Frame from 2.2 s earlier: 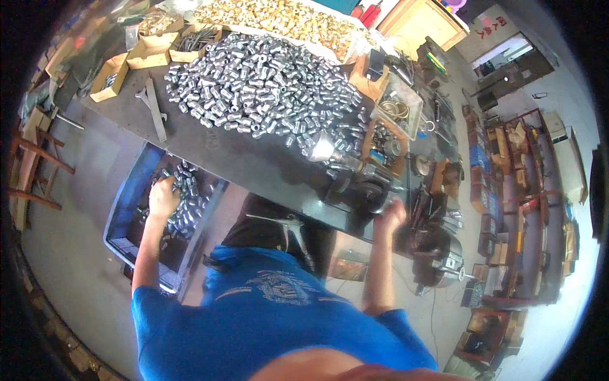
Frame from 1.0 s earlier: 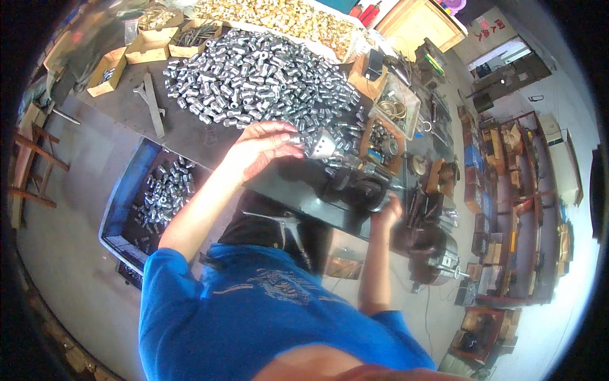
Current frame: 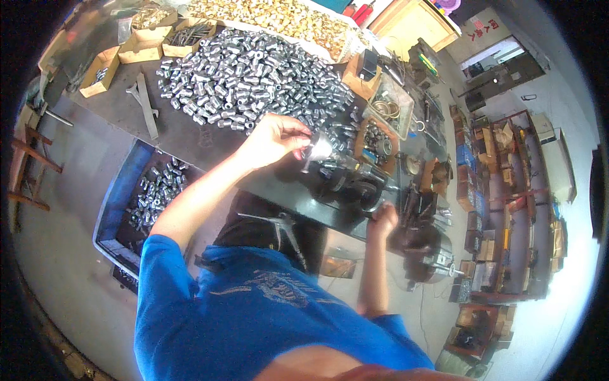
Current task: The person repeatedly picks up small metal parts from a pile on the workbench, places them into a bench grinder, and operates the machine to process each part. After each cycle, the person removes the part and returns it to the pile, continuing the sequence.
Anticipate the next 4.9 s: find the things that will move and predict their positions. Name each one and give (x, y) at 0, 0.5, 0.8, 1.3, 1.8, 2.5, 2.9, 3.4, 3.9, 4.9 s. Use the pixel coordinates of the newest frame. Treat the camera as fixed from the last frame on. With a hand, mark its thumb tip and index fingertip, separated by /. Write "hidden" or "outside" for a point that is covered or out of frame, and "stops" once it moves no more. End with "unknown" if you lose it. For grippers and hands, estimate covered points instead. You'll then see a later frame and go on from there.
silver metal fitting: (306, 143) (303, 142) (306, 142) (304, 143) (305, 143) (305, 140) (305, 140) (307, 139) (307, 136) (267, 154)
hand-crank handle of bench machine: (379, 213) (380, 219) (381, 220) (403, 177) (385, 198) (400, 172) (380, 198) (375, 213) (392, 179) (380, 203)
left hand: (306, 142)/(310, 139) (308, 137)/(306, 146) (309, 141)/(311, 141) (305, 137)/(305, 141) (309, 133)/(309, 140) (306, 131)/(303, 134) (308, 133)/(306, 136) (310, 132)/(306, 136) (309, 128)/(307, 134) (254, 152)/(272, 135)
right hand: (389, 203)/(384, 204) (392, 207)/(388, 209) (398, 207)/(391, 210) (413, 168)/(408, 168) (388, 185)/(383, 182) (402, 162)/(398, 164) (388, 182)/(382, 186) (388, 203)/(385, 204) (395, 168)/(390, 168) (388, 194)/(383, 191)

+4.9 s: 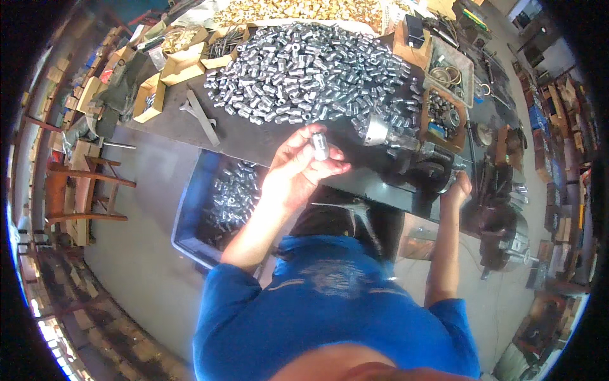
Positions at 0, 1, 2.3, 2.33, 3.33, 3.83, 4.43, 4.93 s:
silver metal fitting: (320, 146) (358, 185) (368, 188) (368, 188) (365, 175) (368, 173) (364, 175) (363, 177)
left hand: (305, 146)/(322, 125) (349, 182)/(370, 159) (361, 205)/(370, 171) (361, 205)/(370, 171) (344, 169)/(371, 163) (347, 176)/(354, 158) (351, 178)/(354, 169) (354, 183)/(356, 175)
right hand: (462, 170)/(457, 168) (401, 255)/(393, 215) (381, 232)/(370, 196) (381, 232)/(371, 196) (369, 228)/(360, 193) (375, 223)/(366, 187) (372, 218)/(363, 188) (367, 215)/(365, 193)

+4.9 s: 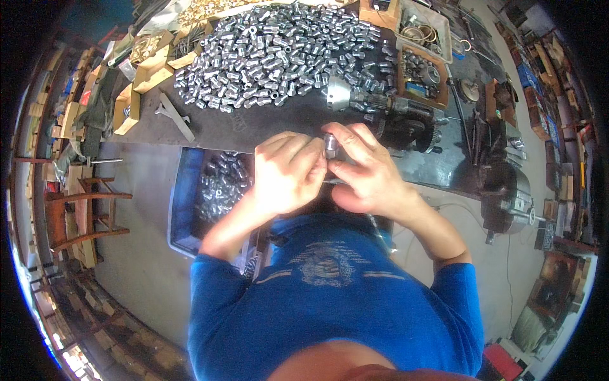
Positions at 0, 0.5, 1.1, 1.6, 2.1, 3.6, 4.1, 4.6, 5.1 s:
silver metal fitting: (330, 146) (332, 138) (321, 157) (294, 167) hidden hidden hidden hidden hidden
left hand: (321, 154)/(321, 145) (304, 140)/(305, 137) (275, 178)/(275, 175) (277, 181)/(282, 160) (219, 201)/(216, 197) (322, 88)/(326, 88) (331, 96)/(336, 89) (330, 89)/(333, 90) (334, 88)/(337, 89)
right hand: (343, 186)/(336, 163) (346, 179)/(327, 155) (336, 209)/(313, 174) (311, 208)/(292, 184) (342, 205)/(325, 184) (457, 158)/(453, 154) (461, 145)/(454, 142) (474, 91)/(467, 89) (449, 111)/(441, 107)

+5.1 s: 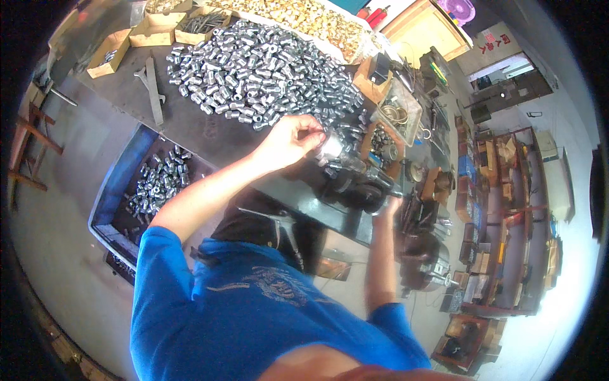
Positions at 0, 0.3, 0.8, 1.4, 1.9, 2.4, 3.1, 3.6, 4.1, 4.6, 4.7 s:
silver metal fitting: (317, 139) (314, 137) (305, 136) (259, 158) (282, 172) (280, 182) (285, 183) (246, 173) hidden hidden hidden
left hand: (323, 137)/(323, 139) (321, 131)/(319, 136) (304, 123)/(307, 130) (242, 153)/(256, 151) (262, 164)/(288, 177) (259, 179)/(289, 182) (280, 199)/(277, 174) (244, 184)/(237, 170) (194, 172)/(192, 163) (295, 151)/(301, 135) (292, 149)/(295, 136)
right hand: (394, 184)/(388, 179) (426, 177)/(420, 176) (390, 200)/(390, 195) (272, 214)/(275, 178) (297, 246)/(286, 205) (296, 241)/(285, 203) (293, 237)/(289, 202) (285, 237)/(275, 203) (301, 251)/(293, 229) (323, 256)/(318, 237) (332, 258)/(325, 238)

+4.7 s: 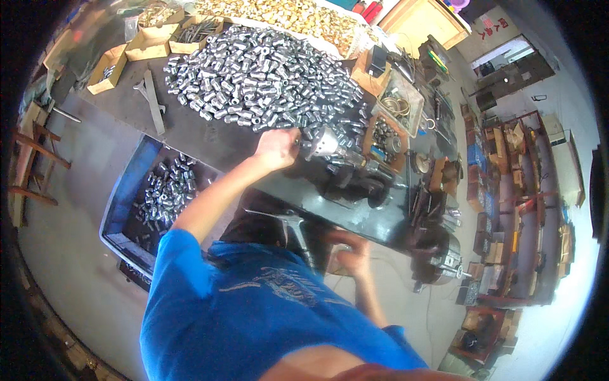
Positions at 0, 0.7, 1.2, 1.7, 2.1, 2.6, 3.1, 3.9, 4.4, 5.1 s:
silver metal fitting: (296, 142) (312, 135) (313, 137) (311, 138) (311, 139) (308, 138) (305, 138) (310, 138) stops
hand-crank handle of bench machine: (386, 200) (384, 207) (388, 218) (394, 220) (397, 220) (414, 178) (407, 172) (401, 220) (395, 223) (388, 221)
left hand: (294, 148)/(295, 136) (314, 136)/(320, 134) (316, 130)/(309, 145) (315, 132)/(314, 141) (316, 135)/(320, 136) (314, 126)/(311, 137) (310, 130)/(305, 137) (317, 132)/(311, 137) (316, 127)/(312, 134) (315, 128)/(310, 134)
right hand: (339, 255)/(332, 236) (397, 193)/(393, 184) (406, 207)/(400, 204) (412, 210)/(405, 209) (416, 211)/(411, 209) (429, 167)/(423, 164) (417, 163)/(410, 162) (420, 210)/(414, 210) (412, 212)/(406, 214) (405, 210)/(399, 211)

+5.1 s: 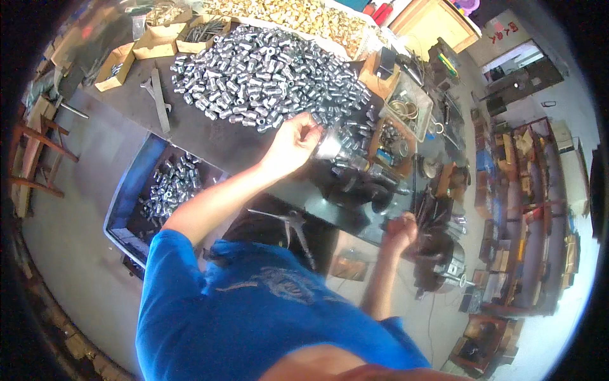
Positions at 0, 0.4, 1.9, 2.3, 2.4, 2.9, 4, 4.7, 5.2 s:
silver metal fitting: (315, 136) (314, 136) (254, 153) (206, 169) hidden hidden hidden hidden hidden
hand-crank handle of bench machine: (393, 227) (417, 181) (387, 215) (387, 215) (387, 215) (387, 215) (387, 215) (408, 222) (399, 206)
left hand: (321, 129)/(316, 136) (321, 125)/(319, 133) (253, 162)/(253, 143) (218, 172)/(208, 159) (192, 183)/(182, 173) (156, 206)/(150, 204) (310, 138)/(314, 133) (319, 144)/(326, 137) (322, 141)/(326, 137)
right hand: (411, 216)/(405, 217) (428, 174)/(421, 173) unknown

